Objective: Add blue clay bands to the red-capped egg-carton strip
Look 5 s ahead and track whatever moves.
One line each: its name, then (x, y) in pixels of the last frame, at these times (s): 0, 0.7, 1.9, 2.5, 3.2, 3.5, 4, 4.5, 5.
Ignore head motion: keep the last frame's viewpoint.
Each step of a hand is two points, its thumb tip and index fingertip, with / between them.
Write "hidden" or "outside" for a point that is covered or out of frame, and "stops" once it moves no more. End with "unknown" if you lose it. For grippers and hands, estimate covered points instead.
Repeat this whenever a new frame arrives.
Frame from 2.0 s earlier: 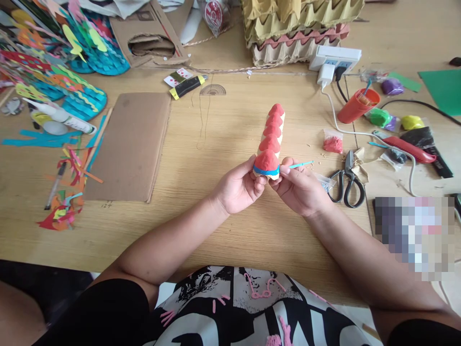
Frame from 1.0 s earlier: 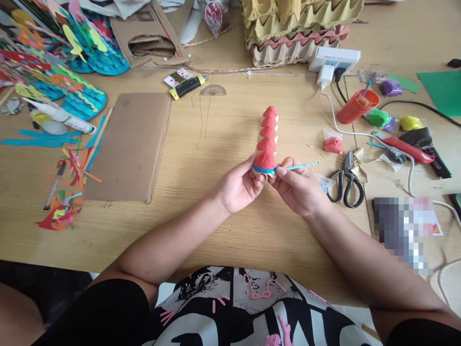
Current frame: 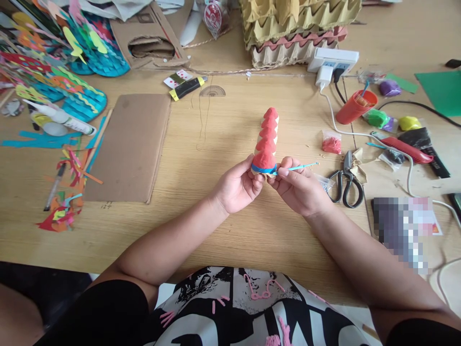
red-capped egg-carton strip: (267, 141) (267, 142) (268, 142) (268, 143) (261, 139) (261, 138) (267, 136) (259, 137) (251, 138)
left hand: (250, 156)/(261, 157) (250, 156)/(262, 158) (254, 154)/(261, 158) (253, 155)/(262, 159) (255, 154)/(267, 161) (257, 154)/(266, 161) (261, 157)/(265, 161) stops
right hand: (278, 170)/(284, 173) (277, 172)/(285, 172) (280, 167)/(286, 171) (281, 169)/(287, 171) (281, 167)/(287, 173) (282, 165)/(287, 172) (287, 162)/(289, 169) (283, 163)/(289, 167) (276, 167)/(283, 174)

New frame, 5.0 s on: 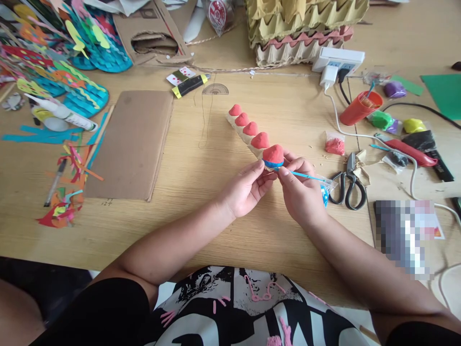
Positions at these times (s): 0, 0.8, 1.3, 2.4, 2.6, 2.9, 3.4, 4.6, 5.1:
thin blue sculpting tool: (303, 176) (303, 176) (305, 175) (300, 193) (297, 191) (288, 191) (281, 179) (283, 184) (282, 184)
right hand: (280, 168)/(287, 175) (279, 167)/(287, 175) (279, 169)/(287, 171) (276, 180)/(275, 178) (279, 177)/(273, 177) (279, 184)/(272, 171) (279, 177)/(272, 174) (276, 179)/(268, 173) (275, 178)/(264, 172)

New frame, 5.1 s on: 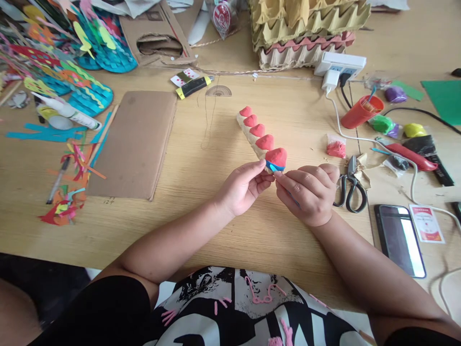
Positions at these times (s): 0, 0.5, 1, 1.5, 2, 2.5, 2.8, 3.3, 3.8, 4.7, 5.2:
red-capped egg-carton strip: (261, 138) (260, 139) (260, 138) (262, 140) (261, 140) (261, 140) (261, 140) (261, 140) (262, 140) (263, 136) (273, 138)
thin blue sculpting tool: (285, 185) (282, 180) (284, 188) (279, 175) (277, 175) (275, 183) (277, 179) (276, 177) (274, 181) (316, 194) (290, 172)
right hand: (277, 180)/(266, 174) (274, 183)/(268, 175) (276, 180)/(267, 174) (281, 181)/(270, 173) (277, 181)/(266, 176) (278, 185)/(262, 187) (281, 183)/(265, 182) (278, 182)/(263, 181) (277, 185)/(259, 185) (291, 180)/(284, 171) (290, 157)/(278, 171)

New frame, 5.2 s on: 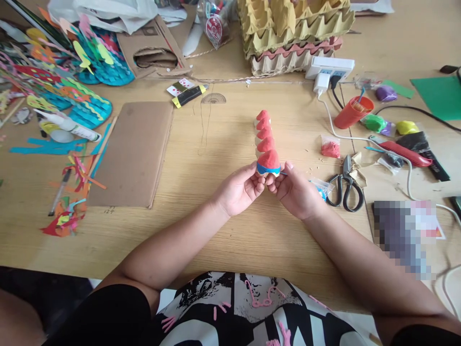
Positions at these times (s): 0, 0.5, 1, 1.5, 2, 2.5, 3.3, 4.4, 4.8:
thin blue sculpting tool: (285, 174) (291, 174) (297, 174) (304, 173) (301, 169) stops
left hand: (260, 159)/(264, 173) (265, 166)/(267, 178) (264, 164)/(268, 177) (252, 155)/(261, 160) (250, 156)/(263, 157) (252, 159)/(265, 159) stops
right hand: (283, 160)/(273, 174) (282, 161)/(277, 174) (284, 162)/(277, 175) (298, 153)/(287, 165) (292, 168)/(292, 170) (289, 167)/(287, 169) (281, 170)/(285, 175) stops

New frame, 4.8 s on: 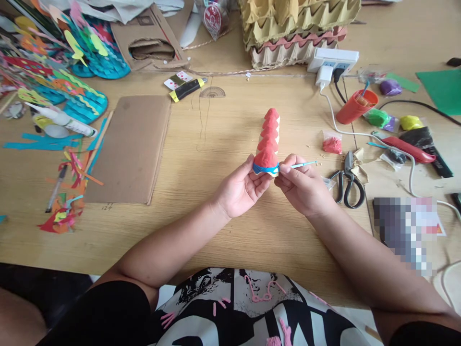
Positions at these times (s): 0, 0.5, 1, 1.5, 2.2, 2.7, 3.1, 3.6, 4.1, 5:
red-capped egg-carton strip: (269, 142) (268, 142) (266, 140) (266, 140) (265, 140) (265, 140) (259, 140) stops
thin blue sculpting tool: (298, 165) (298, 167) (298, 168) (298, 167) (299, 167) (299, 167) (299, 171) (297, 177) (297, 174) (318, 159)
right hand: (282, 164)/(289, 173) (280, 166)/(289, 175) (278, 167)/(287, 174) (280, 166)/(289, 175) (285, 165)/(292, 173) (279, 166)/(286, 172) (281, 168)/(289, 174) (274, 171)/(282, 179) (274, 169)/(283, 178) (295, 158)/(298, 161)

